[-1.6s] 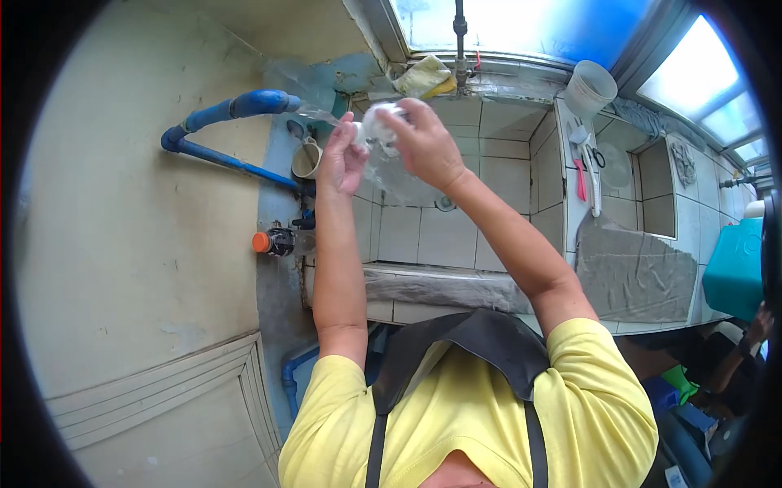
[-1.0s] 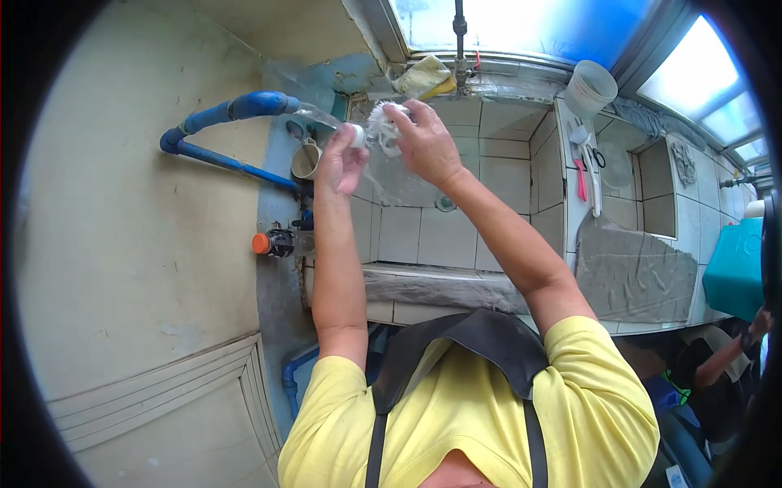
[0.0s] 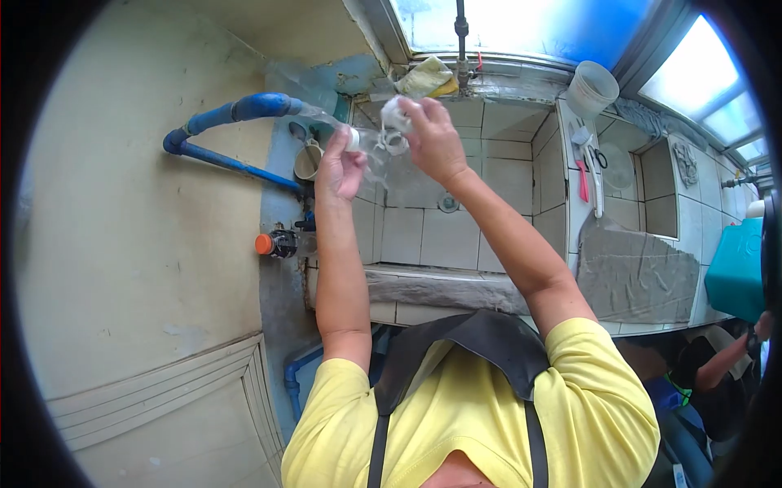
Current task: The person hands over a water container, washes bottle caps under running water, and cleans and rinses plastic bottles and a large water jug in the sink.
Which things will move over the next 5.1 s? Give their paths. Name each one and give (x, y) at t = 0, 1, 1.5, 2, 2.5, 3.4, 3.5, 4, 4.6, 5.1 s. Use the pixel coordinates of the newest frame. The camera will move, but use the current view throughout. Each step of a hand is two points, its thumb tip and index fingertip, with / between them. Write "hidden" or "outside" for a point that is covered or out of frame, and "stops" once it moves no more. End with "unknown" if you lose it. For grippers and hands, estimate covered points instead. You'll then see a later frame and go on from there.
white scrub brush: (395, 116) (396, 104) (389, 120) (356, 136) (394, 126) (383, 143) (381, 141) (406, 137) (514, 77) (521, 83)
small white bottle cap: (352, 139) (352, 138) (362, 138) hidden hidden hidden hidden (377, 149) hidden hidden
large clear plastic bottle with white handle: (402, 173) (402, 173) (402, 173) (402, 173) (402, 173) (402, 173) (402, 173) (402, 173) (413, 152) (391, 160)
left hand: (341, 129)/(347, 129) (339, 130)/(348, 130) (348, 128)/(358, 129) (343, 131)/(345, 130) (362, 126)/(364, 126) (358, 137)/(374, 148) (358, 135)/(371, 147) (365, 137)/(377, 146) (412, 140)/(397, 132) (392, 147)/(375, 140)
right hand: (408, 134)/(399, 104) (412, 124)/(400, 95) (408, 134)/(389, 107) (384, 140)/(363, 120) (389, 148)/(400, 119) (396, 157)/(387, 126) (393, 154)/(383, 125) (414, 150)/(412, 121) (512, 85)/(520, 65) (469, 95)/(484, 72)

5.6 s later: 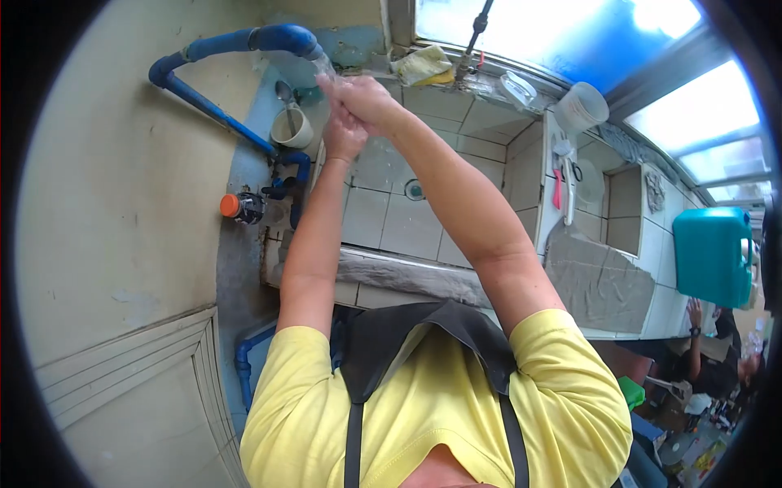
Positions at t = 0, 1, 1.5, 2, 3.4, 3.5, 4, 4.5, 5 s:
large clear plastic bottle with white handle: (374, 155) (388, 166) (447, 171) (478, 160) (456, 144) (432, 166) (389, 159) (387, 158) (435, 144)
left hand: (366, 119)/(353, 98) (377, 114)/(366, 106) (318, 96)/(321, 92) (350, 139)/(369, 138) (354, 99)/(362, 109) (365, 96)/(360, 108) (383, 120)/(366, 106) (373, 115)/(358, 102) (354, 74)/(341, 69)
right hand: (321, 92)/(323, 100) (462, 239)/(475, 241) (545, 186)/(505, 172) (537, 173)/(559, 152) (518, 172)/(529, 160) (490, 205)/(496, 207) (468, 250)/(478, 243) (470, 252)/(478, 245) (502, 167)/(487, 176)

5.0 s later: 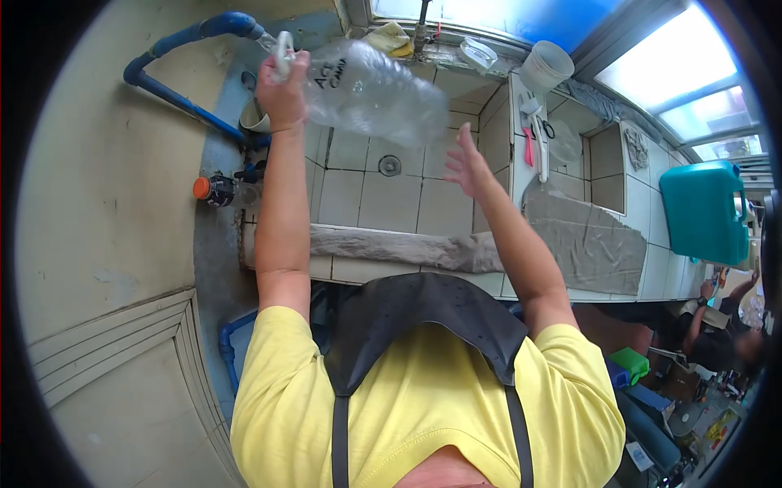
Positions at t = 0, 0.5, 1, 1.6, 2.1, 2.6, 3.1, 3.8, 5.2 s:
large clear plastic bottle with white handle: (370, 94) (415, 88) (401, 57) (411, 73) (347, 128) (343, 128) (378, 99) (432, 90) (580, 226)
left hand: (303, 51)/(292, 49) (306, 97)/(314, 102) (342, 112)/(348, 111) (323, 98)/(336, 98) (348, 95)/(329, 88) (337, 93)/(320, 86) (280, 80)/(278, 78) (353, 121)/(355, 140) (580, 172)/(578, 98)
right hand: (465, 127)/(455, 141) (478, 95)/(504, 79) (373, 74)/outside (442, 83)/(500, 42) (441, 229)/(450, 215) (446, 221)/(454, 211) (460, 107)/(455, 116) (457, 82)/(512, 58) (560, 267)/(625, 264)

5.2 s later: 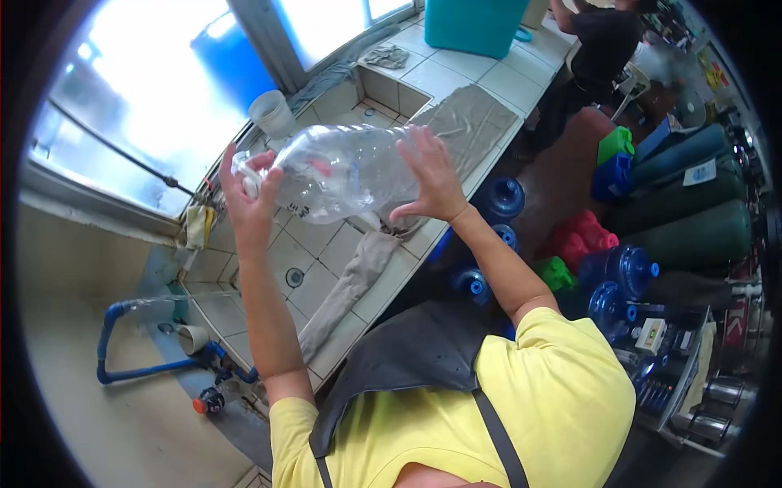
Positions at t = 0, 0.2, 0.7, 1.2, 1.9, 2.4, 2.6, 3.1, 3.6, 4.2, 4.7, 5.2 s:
small white bottle cap: (250, 183) (300, 112) (403, 10) outside hidden hidden hidden hidden outside stops
large clear plastic bottle with white handle: (346, 172) (372, 136) (481, 45) (451, 31) (444, 39) stops
large blue water jug: (470, 284) (470, 284) (470, 284) (470, 284) (470, 284) (470, 284) (472, 282) (481, 287) (512, 288) (481, 218) (203, 273) (243, 293)
left hand: (276, 168)/(233, 144) (338, 105)/(287, 64) (323, 227)/(306, 216) (283, 372)/(265, 385) (280, 353)/(257, 353) (305, 304)/(294, 297) (306, 303)/(297, 298) (308, 305)/(303, 301) (313, 299)/(300, 297) (308, 300)/(296, 296) (222, 324)/(204, 319) (229, 282)/(199, 298)
right hand: (391, 200)/(414, 132) (395, 192)/(426, 125) (457, 83)/(516, 64) (431, 63)/(485, 44) (539, 172)/(548, 174) (481, 287)/(487, 280) (467, 287)/(476, 277) (486, 289)/(492, 279) (534, 285)/(534, 268) (641, 177)/(658, 99) (156, 266)/(149, 216) (190, 306)/(192, 280)

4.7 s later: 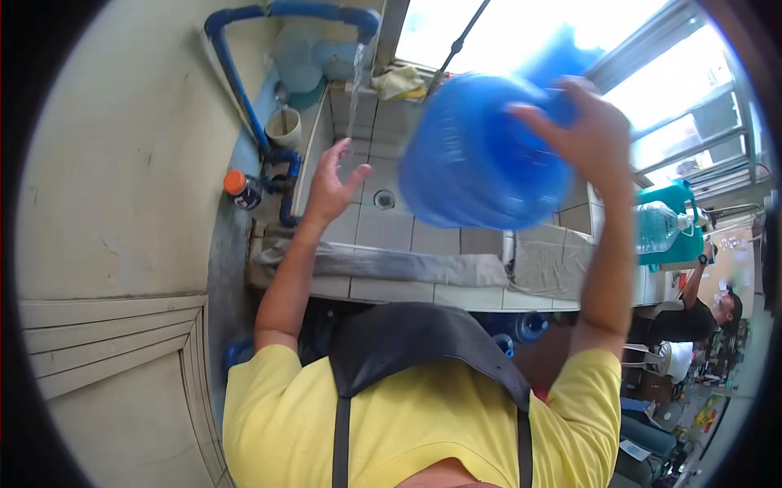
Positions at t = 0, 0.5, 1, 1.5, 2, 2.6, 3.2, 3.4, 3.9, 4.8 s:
large blue water jug: (489, 152) (382, 166) (385, 146) (385, 136) (380, 141) (374, 159) (375, 159) (373, 154) (403, 151) (408, 158)
small grey washcloth: hidden hidden hidden (544, 93) (481, 111) (361, 102) (352, 103) (400, 107) (430, 120) (440, 159)
left hand: (368, 169)/(349, 141) (386, 148)/(348, 121) (382, 136)/(349, 105) (384, 132)/(358, 95) (382, 134)/(359, 101) (378, 135)/(354, 103) (384, 139)/(360, 106) (384, 115)/(358, 98) (416, 116)/(412, 111) (352, 111)/(346, 116)
right hand: (520, 110)/(558, 95) (350, 116)/(376, 107) (537, 105)/(537, 103) (545, 89)/(552, 93) (484, 105)/(487, 107) (355, 115)/(354, 101) (355, 103)/(359, 102) (388, 111)/(396, 104) (422, 124)/(428, 121) (437, 154)/(440, 151)

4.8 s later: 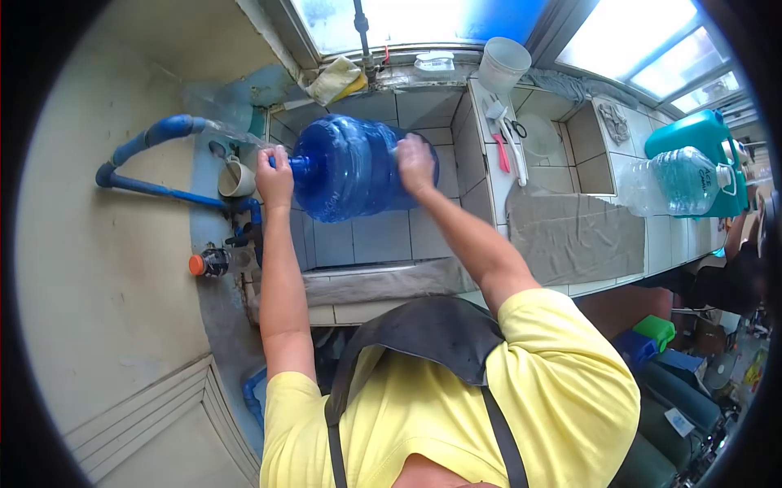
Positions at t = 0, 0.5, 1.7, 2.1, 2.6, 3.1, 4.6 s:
large blue water jug: (358, 167) (371, 181) (363, 187) (345, 167) (359, 180) (359, 169) (323, 186)
small grey washcloth: (404, 149) (384, 138) (421, 145) (440, 168) (415, 150) (415, 153) hidden
left hand: (279, 146)/(278, 150) (306, 165)/(300, 168) (287, 164)/(277, 150) (245, 154)/(239, 146) (285, 160)/(277, 167) (284, 152)/(269, 171) (287, 133)/(273, 129)
right hand: (397, 146)/(405, 137) (382, 148)/(379, 131) (420, 131)/(410, 154) (440, 143)/(414, 165) (406, 149)/(413, 140) (395, 165)/(412, 143) (220, 135)/(231, 147)

